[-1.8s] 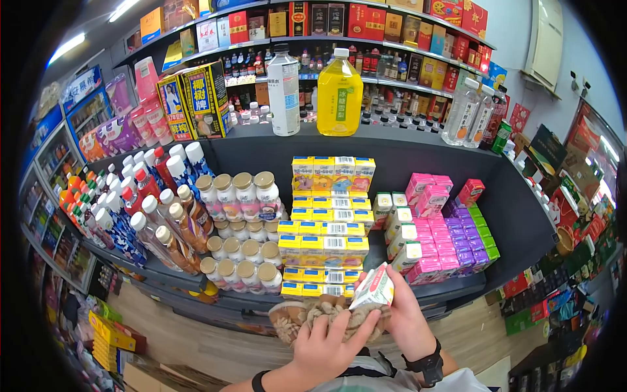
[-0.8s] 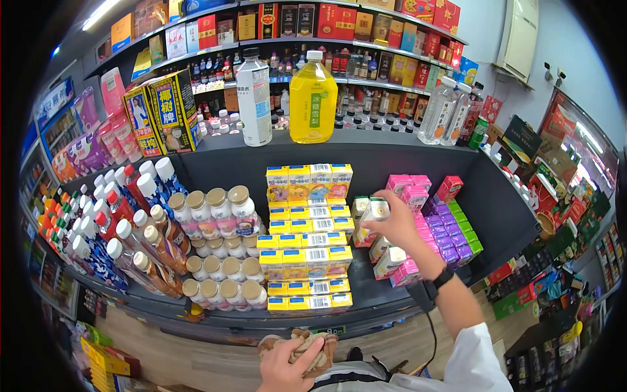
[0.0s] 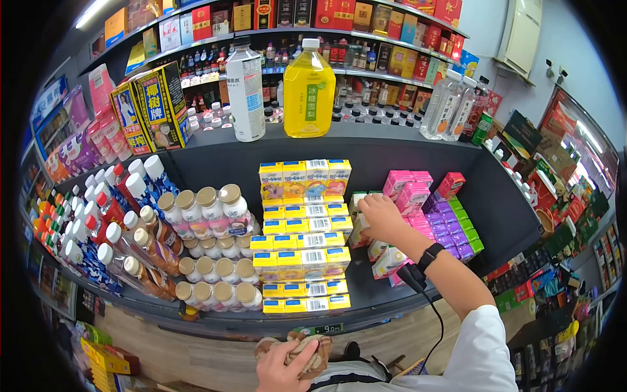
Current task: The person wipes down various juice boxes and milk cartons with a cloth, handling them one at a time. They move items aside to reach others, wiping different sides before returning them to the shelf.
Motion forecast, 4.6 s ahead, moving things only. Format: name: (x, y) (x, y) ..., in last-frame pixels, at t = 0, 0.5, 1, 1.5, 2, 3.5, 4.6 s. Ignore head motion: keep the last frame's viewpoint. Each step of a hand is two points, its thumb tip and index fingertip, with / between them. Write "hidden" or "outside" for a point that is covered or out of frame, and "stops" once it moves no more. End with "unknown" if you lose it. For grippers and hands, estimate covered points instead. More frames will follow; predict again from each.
brown cloth: (297, 354) (296, 355) (286, 358) (288, 358) (280, 358) (349, 351) (347, 341)
yellow drink carton multipack: (302, 264) (302, 264) (302, 264) (296, 268) (294, 270) (472, 226) (467, 222)
yellow drink carton multipack: (298, 242) (298, 242) (298, 242) (293, 245) (291, 252) (482, 214) (478, 214)
left hand: (314, 358)/(314, 342) (312, 359)/(312, 344) (302, 359)/(301, 344) (303, 361)/(300, 346) (299, 362)/(294, 346) (356, 357)/(365, 343) (361, 345)/(364, 329)
right hand: (366, 232)/(363, 209) (370, 229)/(364, 209) (365, 231)/(357, 211) (308, 277)/(307, 238) (305, 281)/(305, 245) (473, 228)/(491, 219) (473, 212)/(492, 203)

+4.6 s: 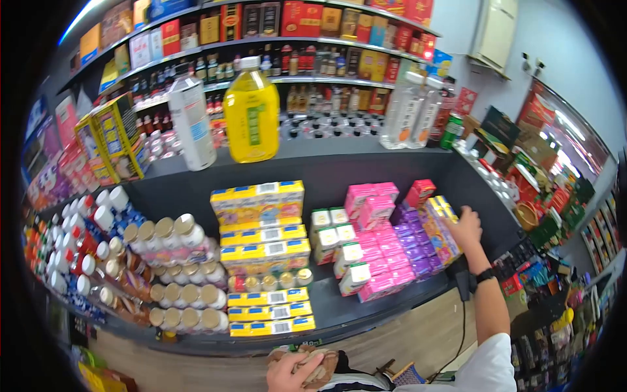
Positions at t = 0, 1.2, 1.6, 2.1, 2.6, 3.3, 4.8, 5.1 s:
brown cloth: (306, 367) (253, 386) (258, 384) (262, 383) (264, 385) (274, 376) (290, 364) (280, 370)
yellow drink carton multipack: (258, 204) (243, 198) (260, 282) (255, 272) (259, 277) (269, 282) (424, 232) (419, 237)
yellow drink carton multipack: (265, 257) (265, 257) (265, 257) (265, 257) (257, 259) (269, 259) (439, 226) (433, 230)
left hand: (322, 370)/(321, 356) (271, 388)/(260, 375) (277, 384)/(266, 372) (284, 387)/(271, 372) (281, 386)/(273, 373) (276, 377)/(279, 364) (294, 370)/(298, 361) (293, 374)/(294, 362)
right hand: (444, 221)/(465, 210) (265, 209)/(272, 183) (277, 289)/(279, 269) (273, 278)/(270, 250) (275, 284)/(269, 249) (294, 289)/(296, 252) (426, 243)/(448, 230) (412, 235)/(430, 222)

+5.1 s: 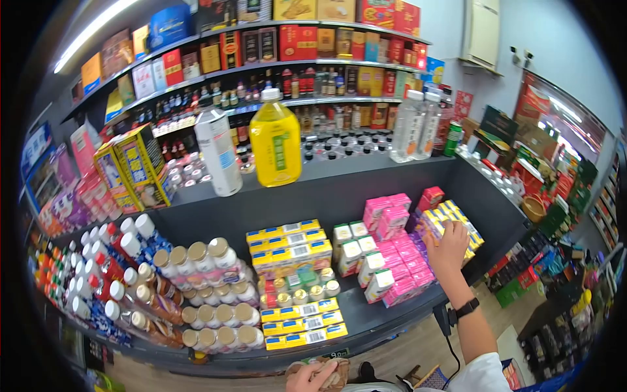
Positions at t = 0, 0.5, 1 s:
brown cloth: (321, 373) (297, 385) (288, 388)
left hand: (333, 376)/(334, 363) (312, 387)/(305, 374) (296, 387)/(291, 373)
right hand: (428, 238)/(443, 225) (301, 267)/(297, 237) (305, 273)/(303, 245)

